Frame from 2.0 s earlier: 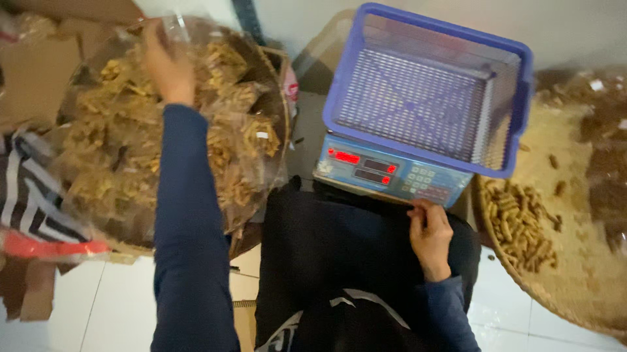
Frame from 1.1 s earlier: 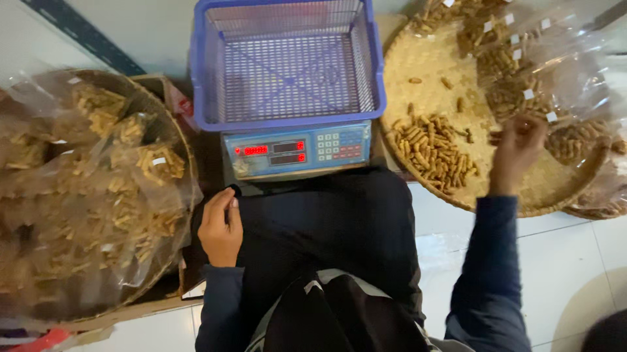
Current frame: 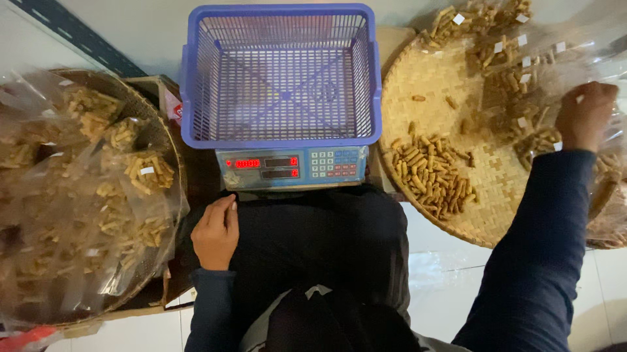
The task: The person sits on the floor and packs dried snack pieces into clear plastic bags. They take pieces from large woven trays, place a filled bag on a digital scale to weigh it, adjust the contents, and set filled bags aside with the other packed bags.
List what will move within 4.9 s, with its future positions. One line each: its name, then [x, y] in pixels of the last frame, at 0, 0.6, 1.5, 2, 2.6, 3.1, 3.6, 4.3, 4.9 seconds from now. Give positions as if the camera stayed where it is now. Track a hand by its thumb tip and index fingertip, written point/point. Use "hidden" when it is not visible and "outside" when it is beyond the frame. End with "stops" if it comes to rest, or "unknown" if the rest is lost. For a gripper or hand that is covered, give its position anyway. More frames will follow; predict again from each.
clear bag of snack sticks: [537, 132] [454, 77] [259, 125] [261, 124] [261, 124] [284, 101] [110, 137] [115, 137] [129, 138]
left hand: [232, 203]/[231, 197] [227, 210]/[226, 204] [226, 213]/[224, 208] [223, 215]/[221, 210] [269, 145]/[239, 116] [263, 73]/[267, 70] [19, 115]/[17, 111] [83, 125]/[72, 118] [117, 136]/[112, 124]
right hand: [581, 93]/[578, 91] [561, 46]/[560, 47] [284, 155]/[271, 146] [436, 162]/[447, 152] [435, 170]/[443, 169] [434, 169]/[442, 170] [433, 171]/[440, 171] [446, 175]/[451, 172] [150, 162]/[125, 121]

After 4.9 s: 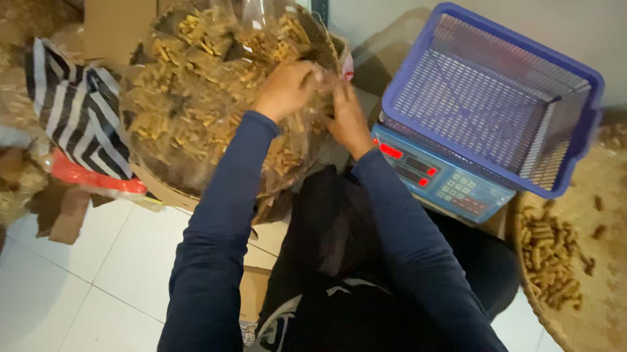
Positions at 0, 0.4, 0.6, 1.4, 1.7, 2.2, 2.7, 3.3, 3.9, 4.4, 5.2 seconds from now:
clear bag of snack sticks: [313, 86] [294, 78] [297, 77] [292, 71] [292, 75] [297, 84] stops
clear bag of snack sticks: hidden hidden hidden hidden hidden hidden hidden outside outside outside [485, 148]
left hand: [316, 81]/[315, 69] [276, 82]/[261, 90] [289, 83]/[267, 87] [285, 41]/[280, 40] [278, 59]/[278, 51] [274, 86]/[274, 61] [292, 163]/[293, 152] [361, 180]/[365, 172] [376, 180]/[381, 174] [381, 188]/[385, 185] [374, 189]/[378, 183]
right hand: [319, 115]/[332, 73] [317, 114]/[314, 88] [319, 116]/[315, 91] [315, 83]/[299, 59] [323, 89]/[313, 72] [322, 98]/[322, 93] [445, 275]/[440, 260] outside outside outside [473, 182]/[474, 166]

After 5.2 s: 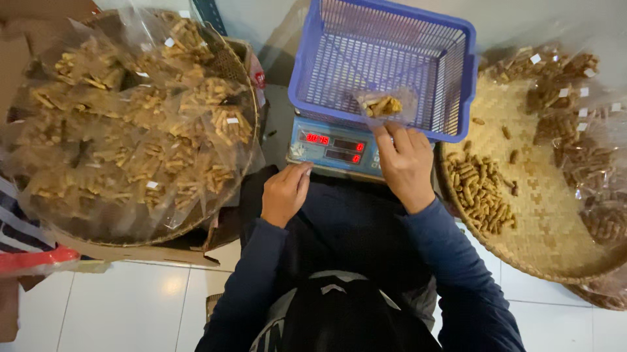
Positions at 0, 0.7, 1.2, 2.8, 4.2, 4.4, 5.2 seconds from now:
clear bag of snack sticks: [384, 106] [384, 105] [384, 105] [384, 105] hidden [89, 21] hidden
left hand: [308, 171]/[309, 165] [291, 166]/[292, 159] [293, 168]/[295, 159] [381, 109]/[361, 82] unknown
right hand: [384, 138]/[378, 124] [481, 190]/[501, 182] [501, 184]/[504, 183] [439, 185]/[442, 180] [424, 168]/[423, 167] [423, 169]/[422, 169] [425, 178]/[426, 174]

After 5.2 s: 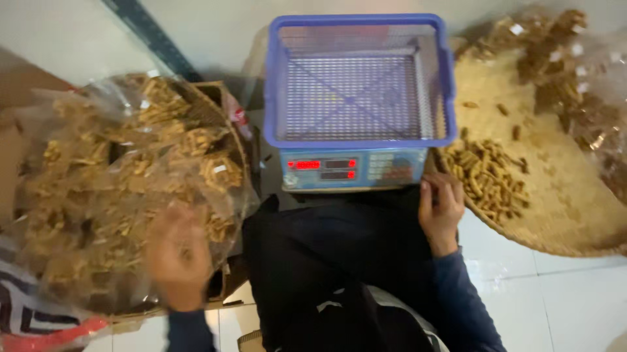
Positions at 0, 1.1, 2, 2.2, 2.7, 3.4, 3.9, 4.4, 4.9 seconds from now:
clear bag of snack sticks: hidden [600, 115] [415, 91] [358, 84] [358, 114] stops
left hand: [193, 224]/[187, 217] [303, 210]/[301, 205] [305, 214]/[306, 208] [304, 216]/[304, 210] [304, 218]/[303, 212] [299, 219]/[298, 212] [297, 221]/[297, 215] [297, 220]/[296, 215] [296, 228]/[295, 221]
right hand: [428, 181]/[428, 178] [618, 90]/outside unknown

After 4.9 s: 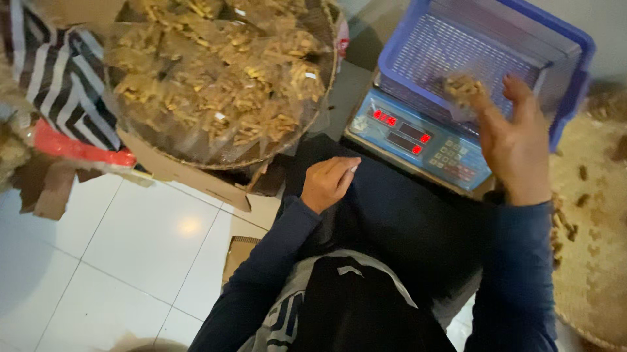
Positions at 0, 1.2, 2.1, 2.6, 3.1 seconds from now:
clear bag of snack sticks: [462, 90] [274, 189] [212, 154] [225, 152] [238, 146]
left hand: [351, 167]/[356, 160] [232, 163]/[214, 143] [211, 98]/[211, 93] [208, 140]/[201, 137] [216, 156]/[211, 150]
right hand: [483, 114]/[481, 100] [313, 202]/[300, 194] [235, 190]/[227, 184] [229, 190]/[224, 185] [248, 185]/[240, 178]

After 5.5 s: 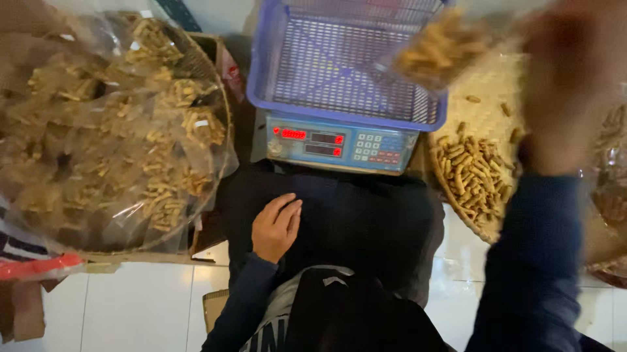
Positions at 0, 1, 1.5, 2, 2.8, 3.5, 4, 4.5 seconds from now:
clear bag of snack sticks: hidden [344, 86] [344, 86] [345, 73] [249, 175] [266, 178] [292, 156] [339, 69]
few loose snack sticks: hidden [438, 165] [447, 168] hidden hidden [309, 204] [323, 167] hidden
left hand: [298, 208]/[298, 202] [291, 214]/[291, 206] [293, 215]/[294, 208] [291, 218]/[290, 212] [231, 185]/[244, 166] [249, 186]/[269, 169] [274, 180]/[303, 157] [322, 202]/[332, 188]

